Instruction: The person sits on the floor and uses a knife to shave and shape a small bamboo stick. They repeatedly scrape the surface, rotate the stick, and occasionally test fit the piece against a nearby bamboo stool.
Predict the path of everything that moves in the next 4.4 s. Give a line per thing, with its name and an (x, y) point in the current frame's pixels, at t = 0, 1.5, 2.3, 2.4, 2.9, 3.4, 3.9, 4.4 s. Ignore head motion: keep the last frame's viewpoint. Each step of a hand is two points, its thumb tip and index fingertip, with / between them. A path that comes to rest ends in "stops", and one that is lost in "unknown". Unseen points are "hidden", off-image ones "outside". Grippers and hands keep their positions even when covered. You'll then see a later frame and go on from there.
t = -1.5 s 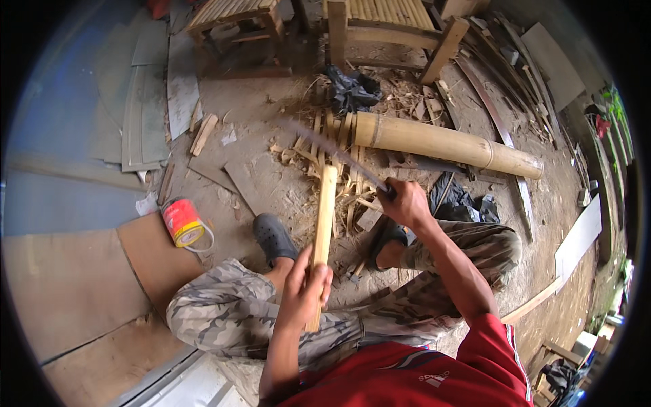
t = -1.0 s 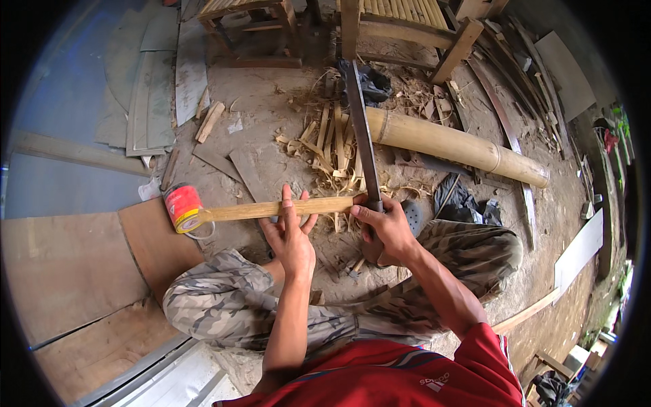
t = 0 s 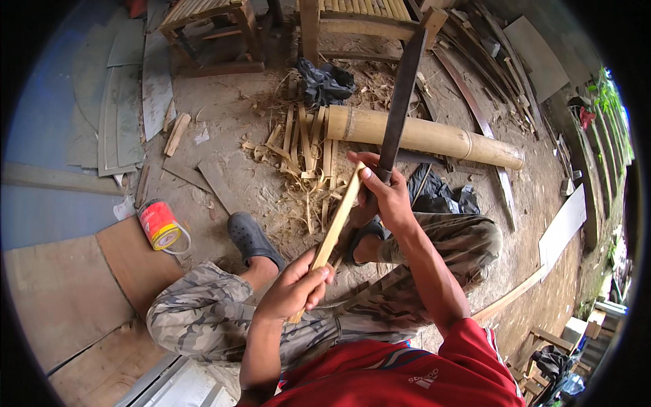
machete with dark blade: (397, 117) (291, 214) (311, 169) (283, 204) (299, 179) (322, 140) (283, 217) (267, 220)
pale bamboo slat: (329, 242) (300, 241) (289, 244) (291, 239) (287, 247) (288, 229) (289, 228) (293, 218)
left hand: (325, 271)/(332, 244) (307, 256)/(301, 233) (298, 262)/(294, 238) (298, 257)/(295, 234) (297, 265)/(291, 238) (278, 243)/(293, 227) (286, 238)/(299, 234) (302, 231)/(304, 236)
right hand: (362, 170)/(360, 169) (332, 217)/(338, 212) (345, 197)/(351, 193) (334, 218)/(339, 212) (338, 211)/(341, 205) (354, 185)/(359, 183) (341, 228)/(347, 218) (329, 222)/(334, 214)

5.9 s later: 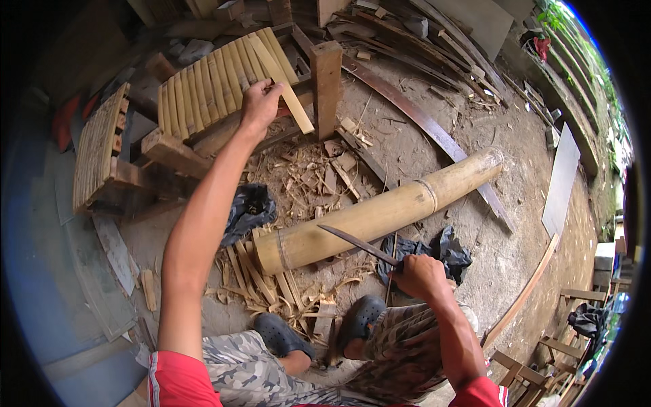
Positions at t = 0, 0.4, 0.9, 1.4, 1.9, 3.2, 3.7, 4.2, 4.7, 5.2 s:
machete with dark blade: (364, 246) (342, 227) (341, 220) (348, 213) (351, 208) (356, 208) (355, 206) stops
pale bamboo slat: (282, 83) (281, 51) (294, 51) (285, 51) (291, 48) (292, 50) (289, 49) (290, 48) (289, 48) (284, 46)
left hand: (282, 81)/(286, 83) (285, 53)/(277, 51) (291, 51)/(287, 50) (296, 62)/(299, 51) (304, 86)/(303, 61) (304, 93)/(297, 55) (304, 92)/(291, 53) (307, 84)/(296, 58) (305, 81)/(295, 59) (303, 75)/(294, 54)
right hand: (389, 275)/(407, 273) (378, 247)/(391, 246) (374, 240)/(389, 235) (379, 232)/(392, 226) (382, 230)/(393, 224) (386, 226)/(395, 222) (384, 225)/(391, 220) stops

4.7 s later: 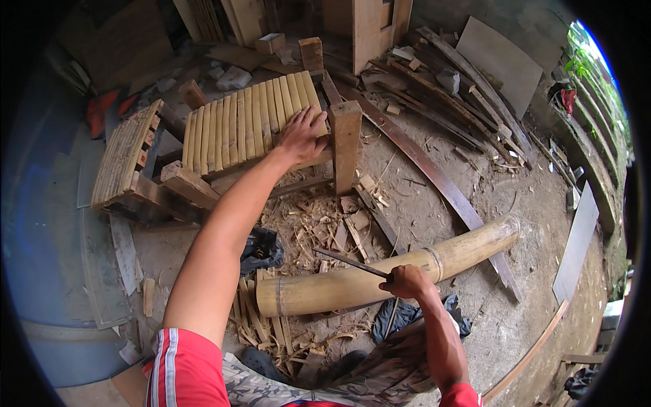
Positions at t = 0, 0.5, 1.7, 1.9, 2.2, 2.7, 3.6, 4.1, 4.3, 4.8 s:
machete with dark blade: (357, 265) (357, 264) (350, 267) (347, 270) (348, 278) (330, 304) (313, 349) (307, 372) (300, 371) (289, 382)
rough bamboo slat: hidden hidden hidden hidden hidden hidden (255, 302) (255, 296) (258, 293) (223, 339)
left hand: (328, 137)/(321, 112) (326, 130)/(321, 106) (301, 118)/(285, 103) (302, 118)/(286, 102) (293, 118)/(288, 102) (293, 265)/(298, 250) (265, 333)/(262, 331) (272, 321)/(265, 319) (275, 319)/(267, 317) (213, 348)/(217, 356)
right hand: (381, 286)/(392, 281) (383, 286)/(394, 281) (376, 291)/(389, 286) (375, 293)/(388, 288) (377, 301)/(391, 296) (357, 338)/(378, 337) (347, 375)/(370, 358) (346, 394)/(368, 379) (336, 393)/(360, 383) (331, 400)/(345, 383)

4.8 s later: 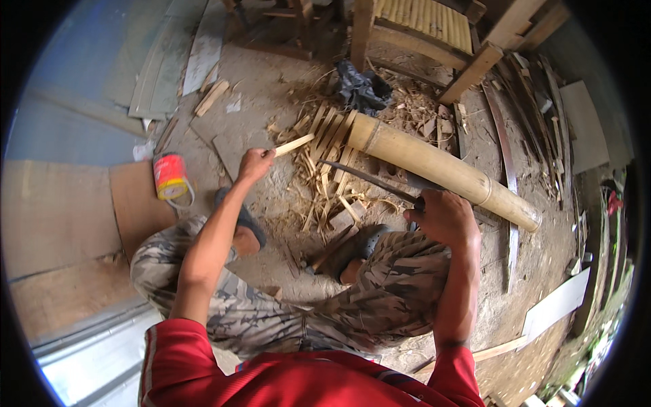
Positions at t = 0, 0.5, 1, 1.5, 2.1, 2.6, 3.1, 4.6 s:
machete with dark blade: (376, 182) (370, 171) (306, 212) (280, 205) (276, 203) (276, 190) (273, 203) (277, 202)
rough bamboo slat: (288, 148) (258, 197) (269, 196) (269, 197) (272, 201) (269, 201) (261, 202) (267, 203)
left hand: (274, 150)/(267, 163) (252, 192)/(254, 202) (256, 188)/(262, 198) (251, 185)/(262, 196) (256, 187)/(263, 204) (253, 187)/(257, 198) (224, 186)/(245, 192) (235, 183)/(244, 199)
right hand: (409, 215)/(426, 205) (393, 208)/(413, 205) (300, 231)/(312, 241) (284, 236)/(297, 241) (283, 235)/(295, 240) (283, 229)/(290, 233) (285, 236)/(293, 241) (285, 235)/(294, 239)

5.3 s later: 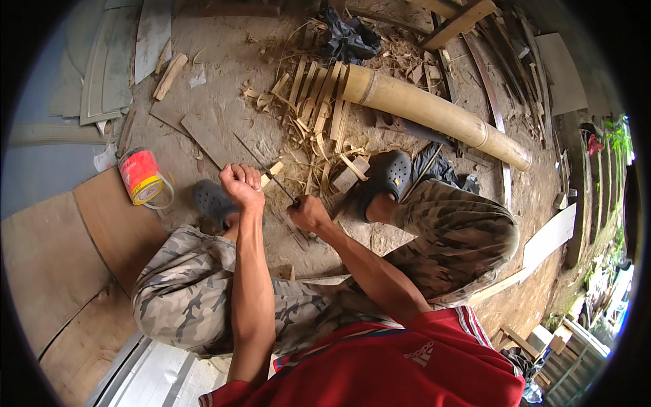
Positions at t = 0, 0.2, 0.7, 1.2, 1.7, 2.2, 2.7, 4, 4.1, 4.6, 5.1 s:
machete with dark blade: (269, 173) (269, 174) (263, 183) (258, 182) (251, 183) (263, 182) (268, 182) (271, 181) (250, 194) (274, 178) (264, 195)
rough bamboo slat: (267, 177) (267, 179) (263, 179) (262, 178) stops
left hand: (226, 163)/(239, 180) (229, 162)/(242, 180) (222, 166)/(234, 182) (216, 169)/(228, 185) (213, 168)/(229, 179) (207, 176)/(202, 179) (206, 176)/(199, 182) (197, 177)/(196, 179) (196, 178)/(197, 180) (197, 179)/(195, 182) (200, 175)/(200, 177)
right hand: (289, 208)/(298, 210) (287, 211)/(296, 215) (287, 216)/(296, 217) (287, 215)/(294, 214) (288, 216)/(295, 215) (290, 214)/(295, 216) (294, 213)/(300, 213) (293, 215)/(297, 217) (283, 221)/(285, 219) (295, 211)/(301, 213) (288, 217)/(291, 214)

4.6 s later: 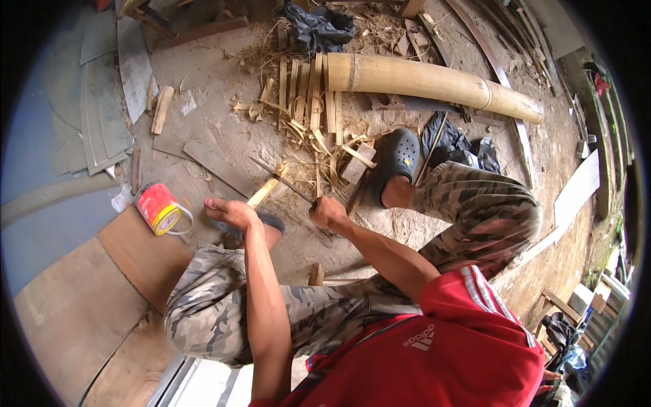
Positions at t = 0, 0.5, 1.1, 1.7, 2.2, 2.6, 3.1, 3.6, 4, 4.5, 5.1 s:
machete with dark blade: (285, 182) (278, 200) (272, 201) (296, 183) (282, 185) (294, 182) (266, 203) (294, 195) (307, 188) (319, 169) (305, 82)
rough bamboo slat: (262, 191) (266, 188) (265, 191) (270, 183) (267, 187) (263, 184) (259, 189) (263, 188) (266, 190) (281, 199) (286, 152)
left hand: (206, 201)/(207, 203) (208, 197)/(210, 197) (208, 196)/(209, 197) (216, 178)/(215, 178) (221, 173)/(217, 176) (207, 178)/(205, 180) (201, 194)/(203, 194) (207, 190)/(207, 188) (217, 188)/(221, 180) (283, 204)/(287, 205) (294, 187)/(291, 173)
right hand: (312, 210)/(318, 211) (305, 218)/(308, 214) (311, 220)/(313, 216) (322, 214)/(327, 215) (298, 220)/(304, 221) (312, 220)/(314, 219) (304, 227)/(306, 224) (313, 219)/(316, 215) (326, 216)/(329, 217) (333, 200)/(341, 200) (295, 152)/(297, 144)

